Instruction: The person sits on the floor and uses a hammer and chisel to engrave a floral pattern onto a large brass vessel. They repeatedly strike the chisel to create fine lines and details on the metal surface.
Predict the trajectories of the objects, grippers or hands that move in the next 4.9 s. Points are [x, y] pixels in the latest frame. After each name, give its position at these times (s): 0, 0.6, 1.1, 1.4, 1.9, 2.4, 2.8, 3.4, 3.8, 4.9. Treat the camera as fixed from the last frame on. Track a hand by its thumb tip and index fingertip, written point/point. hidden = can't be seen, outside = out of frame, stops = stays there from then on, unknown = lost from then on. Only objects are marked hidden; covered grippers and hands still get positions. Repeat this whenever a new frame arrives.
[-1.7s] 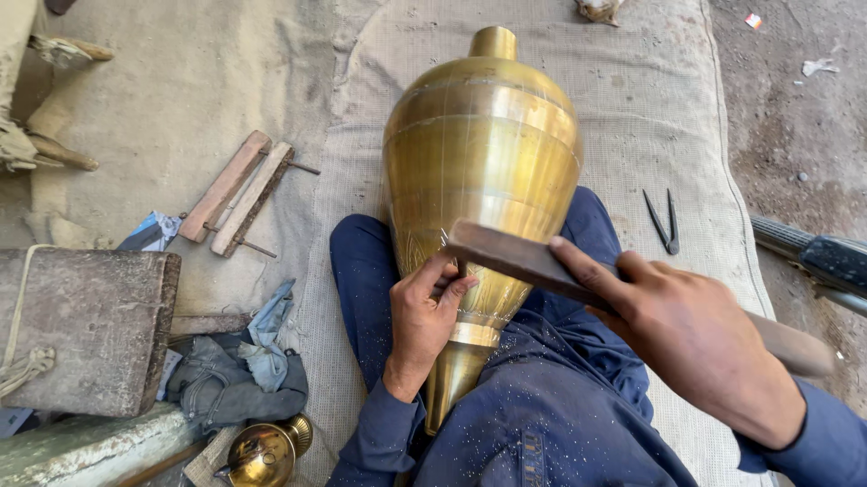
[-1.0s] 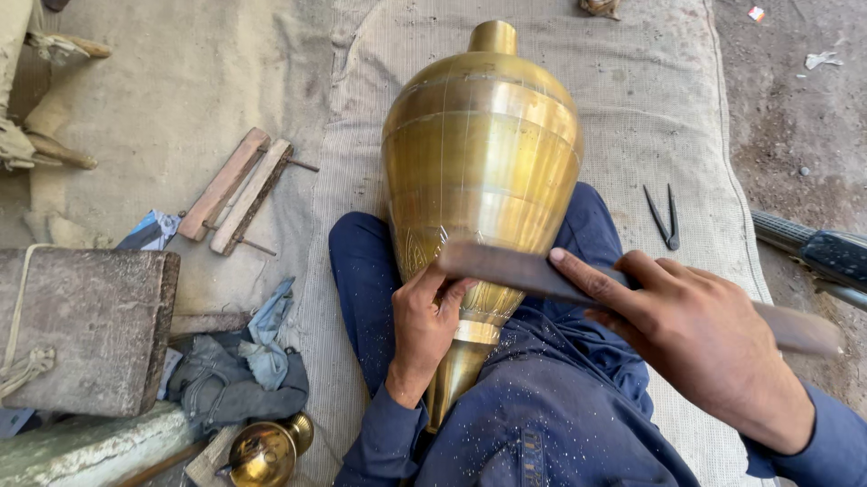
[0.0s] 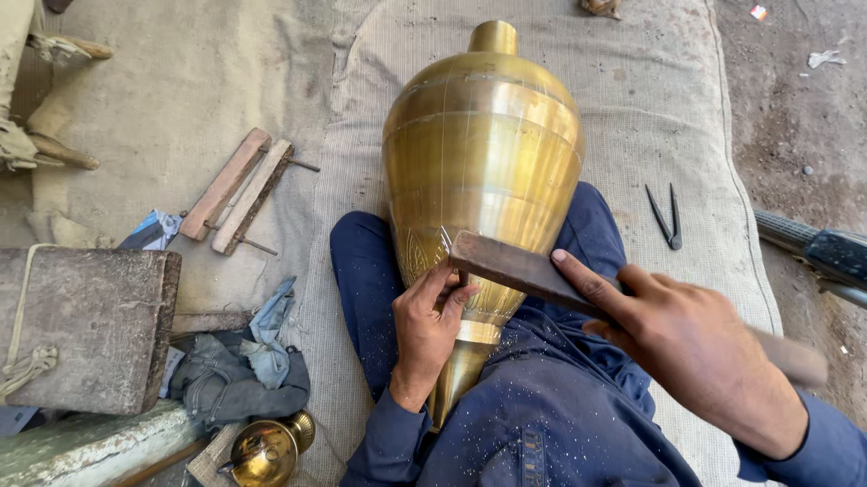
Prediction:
dark wooden mallet stick: [630, 306] [628, 312] [612, 315] [600, 307] [589, 283] [598, 249] [627, 269] [637, 290] [620, 299] [629, 313]
small metal chisel: [459, 279] [461, 284] [461, 287] [462, 289] [454, 262] [462, 257] [480, 261] [489, 268] [492, 271] [493, 276]
left hand: [475, 287]/[465, 265] [475, 289]/[463, 260] [478, 293]/[468, 267] [475, 297]/[460, 262] [470, 274]/[452, 241] [480, 273]/[460, 231] [490, 279]/[486, 235] [494, 285]/[500, 246] [494, 286]/[499, 250] [492, 292]/[499, 258]
right hand: [581, 331]/[556, 252] [583, 345]/[562, 255] [584, 349]/[569, 262] [581, 355]/[568, 261] [569, 318]/[582, 230] [584, 286]/[569, 198] [589, 302]/[584, 221] [607, 321]/[601, 251] [612, 337]/[614, 259] [602, 336]/[619, 265]

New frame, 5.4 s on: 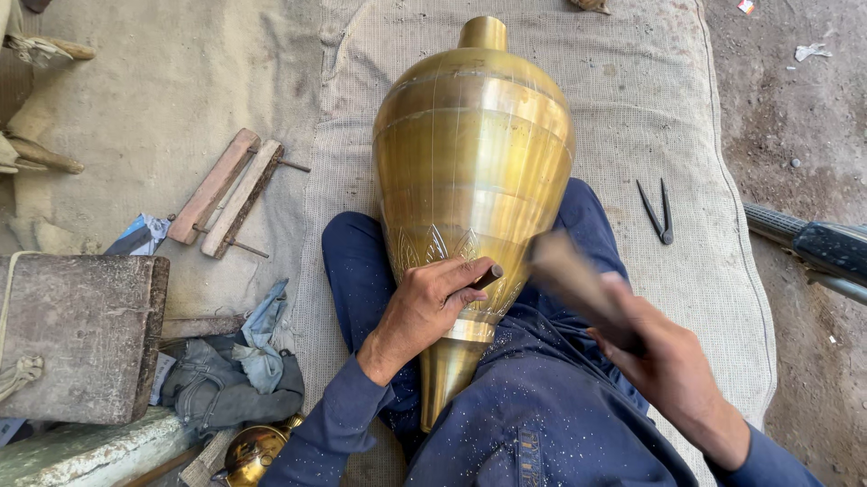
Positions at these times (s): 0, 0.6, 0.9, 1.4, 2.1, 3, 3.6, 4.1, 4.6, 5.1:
dark wooden mallet stick: [616, 317] [620, 321] [608, 331] [609, 325] [610, 279] [635, 292] [620, 263] [624, 285] [643, 315] [642, 329]
small metal chisel: [485, 279] [486, 285] [485, 286] [481, 283] [469, 255] [464, 261] [467, 254] [480, 256] [479, 261] [476, 264]
left hand: [485, 295]/[494, 260] [484, 300]/[496, 268] [479, 298]/[494, 269] [478, 296]/[488, 267] [480, 268]/[478, 226] [475, 274]/[465, 237] [482, 271]/[473, 225] [487, 273]/[486, 229] [487, 277]/[488, 236] [476, 278]/[479, 241]
right hand: [591, 343]/[593, 278] [595, 354]/[604, 287] [590, 360]/[599, 287] [589, 353]/[601, 280] [584, 307]/[582, 231] [592, 311]/[569, 235] [594, 301]/[606, 217] [600, 325]/[591, 250] [606, 340]/[596, 261] [612, 364]/[612, 284]

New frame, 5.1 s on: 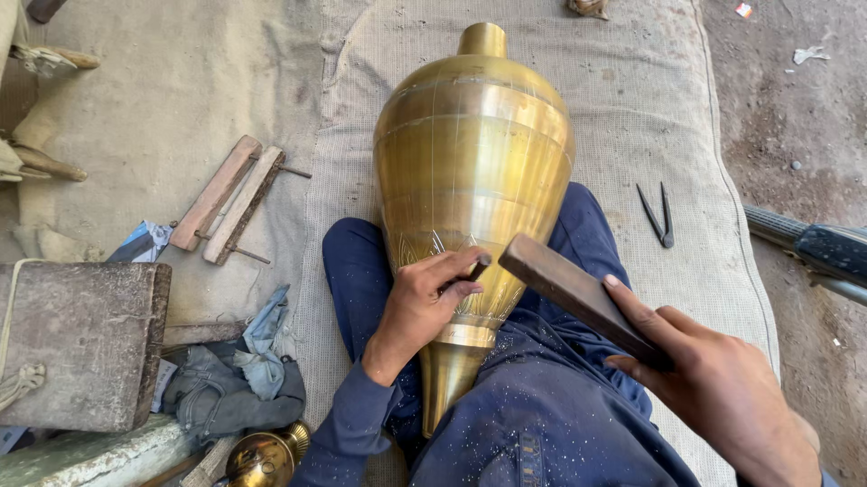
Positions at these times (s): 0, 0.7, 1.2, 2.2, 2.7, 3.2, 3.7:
small metal chisel: [477, 269] [383, 265] [394, 272] [390, 281] stops
left hand: [477, 284]/[479, 246] [399, 271]/[376, 254] [407, 276]/[384, 260] [404, 283]/[380, 268] [401, 282]/[379, 267] [401, 285]/[371, 267] [413, 291]/[397, 273]
right hand: [614, 369]/[613, 289] [618, 315]/[638, 290] [613, 308]/[637, 277] [620, 287]/[634, 292] [572, 71]/[533, 90] [566, 49]/[529, 83] [528, 250]/[526, 227]

